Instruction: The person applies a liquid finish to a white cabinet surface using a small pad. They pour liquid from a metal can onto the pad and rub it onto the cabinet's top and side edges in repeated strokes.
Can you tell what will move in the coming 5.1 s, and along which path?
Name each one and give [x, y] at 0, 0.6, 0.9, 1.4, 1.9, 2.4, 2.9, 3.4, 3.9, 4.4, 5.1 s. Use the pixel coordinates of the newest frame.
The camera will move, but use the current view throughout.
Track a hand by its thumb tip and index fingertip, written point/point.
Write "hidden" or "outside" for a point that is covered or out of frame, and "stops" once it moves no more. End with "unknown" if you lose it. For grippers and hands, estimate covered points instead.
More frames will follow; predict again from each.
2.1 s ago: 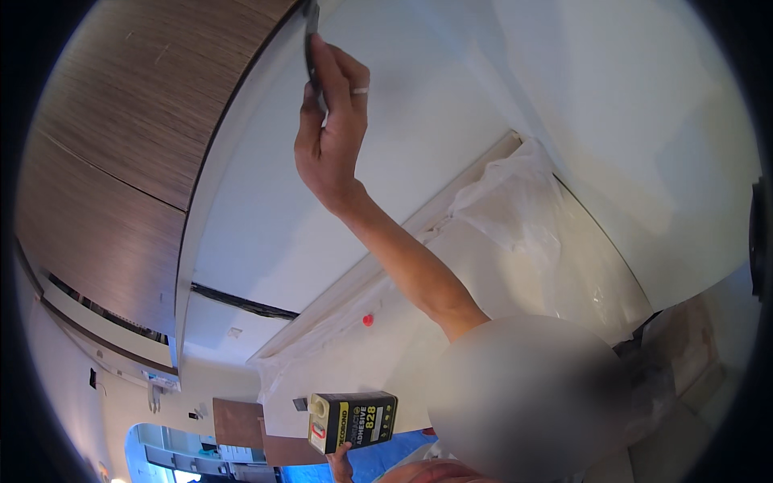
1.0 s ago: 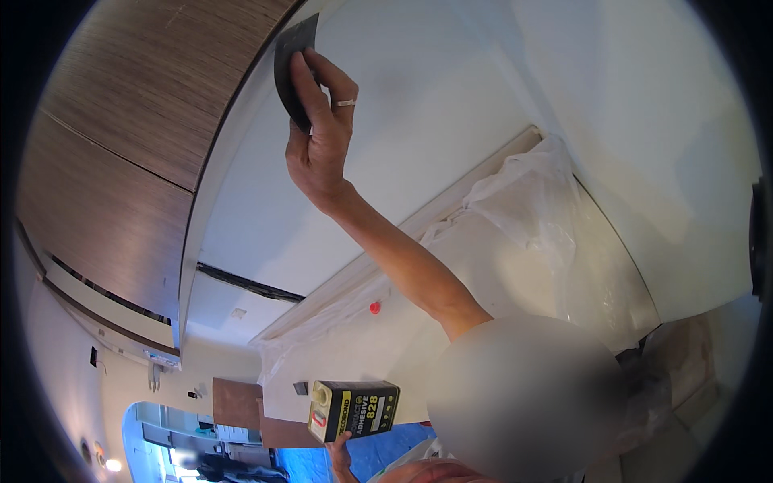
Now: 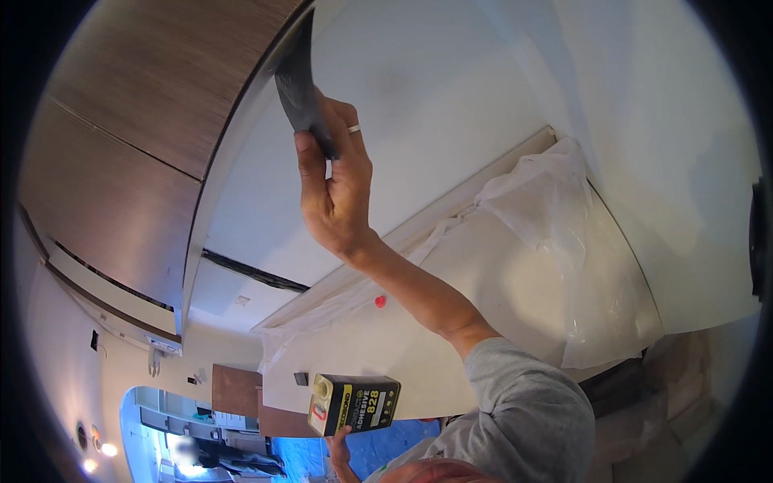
flat metal scraper blade: [301, 91] [275, 125] [328, 121] [370, 50] [361, 23] [350, 20] [363, 18] [357, 15] [307, 46] [239, 157] [301, 253]
right hand: [304, 135]/[301, 85] [301, 157]/[274, 130] [356, 136]/[334, 119] [378, 60]/[372, 51] [366, 22]/[363, 19] [350, 20]/[344, 16] [367, 20]/[364, 13] [353, 28]/[355, 8] [299, 92]/[311, 46] [238, 181]/[239, 136] [318, 272]/[306, 249]

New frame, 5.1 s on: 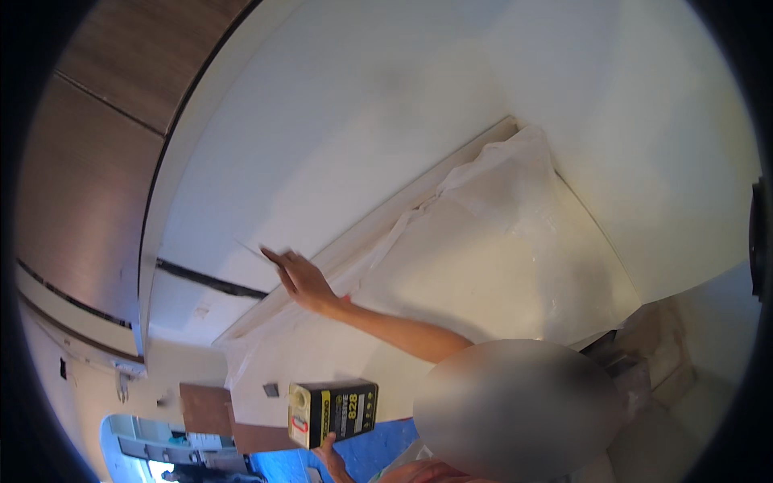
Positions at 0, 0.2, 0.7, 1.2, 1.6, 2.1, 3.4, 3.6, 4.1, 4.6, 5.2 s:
flat metal scraper blade: [261, 255] [312, 283] [377, 290] [399, 302] [405, 313] [412, 321] [410, 322] [411, 324] [413, 328] [401, 322] [359, 327]
black and yellow metal adhesive can: [332, 413] [333, 409] [332, 382] [344, 365] [350, 361] [362, 354] [355, 353] [355, 352] [356, 354] [355, 357] [329, 375]
left hand: [333, 435]/[313, 423] [332, 426]/[309, 413] [333, 403]/[296, 376] [345, 380]/[313, 354] [350, 377]/[322, 344] [356, 373]/[332, 338] [355, 377]/[336, 337] [354, 377]/[335, 336] [354, 378]/[332, 339] [351, 384]/[322, 347] [333, 400]/[301, 374]
right hand: [280, 273]/[266, 250] [320, 291]/[318, 275] [382, 281]/[381, 278] [405, 290]/[400, 289] [413, 301]/[412, 296] [419, 307]/[415, 308] [420, 311]/[427, 322] [420, 312]/[426, 322] [424, 316]/[424, 324] [410, 308]/[404, 310] [365, 313]/[361, 315]

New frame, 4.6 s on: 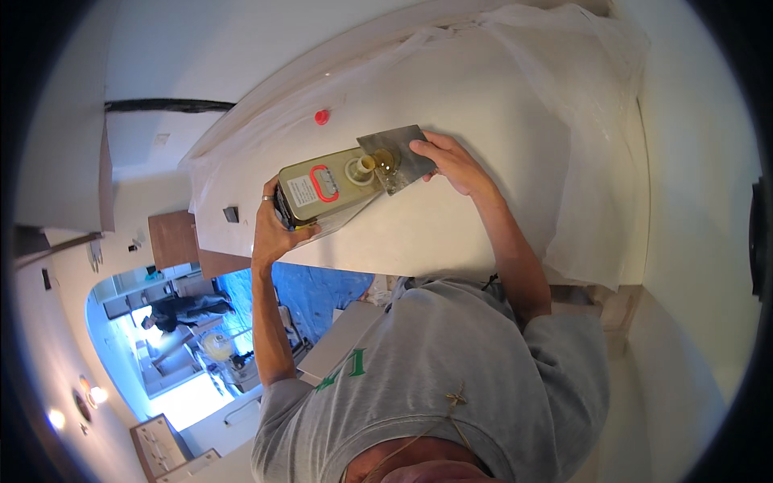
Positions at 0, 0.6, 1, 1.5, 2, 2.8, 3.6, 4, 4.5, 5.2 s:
flat metal scraper blade: [395, 157] [341, 155] [313, 198] hidden hidden hidden hidden hidden hidden hidden
black and yellow metal adhesive can: [329, 193] [294, 211] [292, 233] [289, 238] [291, 247] stops
left hand: [319, 228]/[289, 177] [295, 245]/[262, 208] [290, 264]/[257, 233] [281, 274]/[261, 247] [285, 283]/[270, 260] [286, 286]/[267, 262] [286, 283]/[266, 258] stops
right hand: [412, 144]/[402, 142] [352, 139]/[345, 139] [319, 187]/[313, 186] unknown

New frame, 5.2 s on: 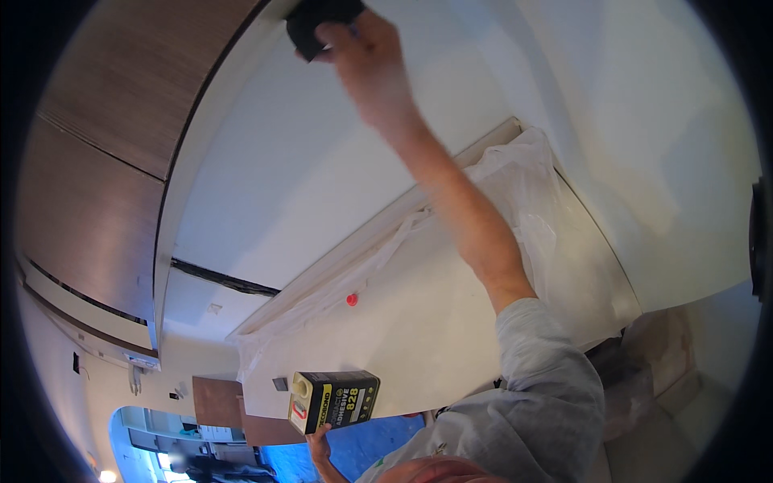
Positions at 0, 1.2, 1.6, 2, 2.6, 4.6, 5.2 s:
flat metal scraper blade: [319, 21] [267, 73] [237, 89] [260, 86] [294, 60] [272, 83] [290, 60]
right hand: [311, 48]/[306, 28] [276, 103]/[279, 69] [231, 132]/[243, 84] [269, 90]/[265, 87] [292, 81]/[295, 60] [278, 93]/[269, 88] [297, 66]/[289, 64]

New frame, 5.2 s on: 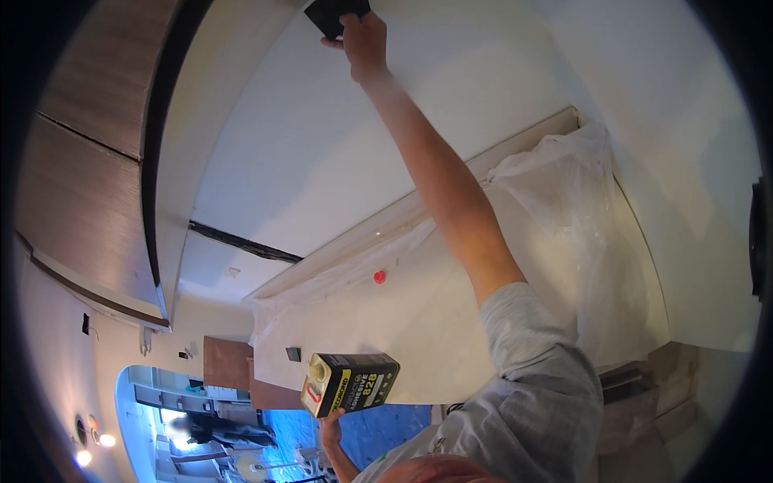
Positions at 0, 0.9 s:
flat metal scraper blade: [335, 13] [289, 43]
right hand: [342, 20]/[333, 19] [285, 90]/[293, 51]

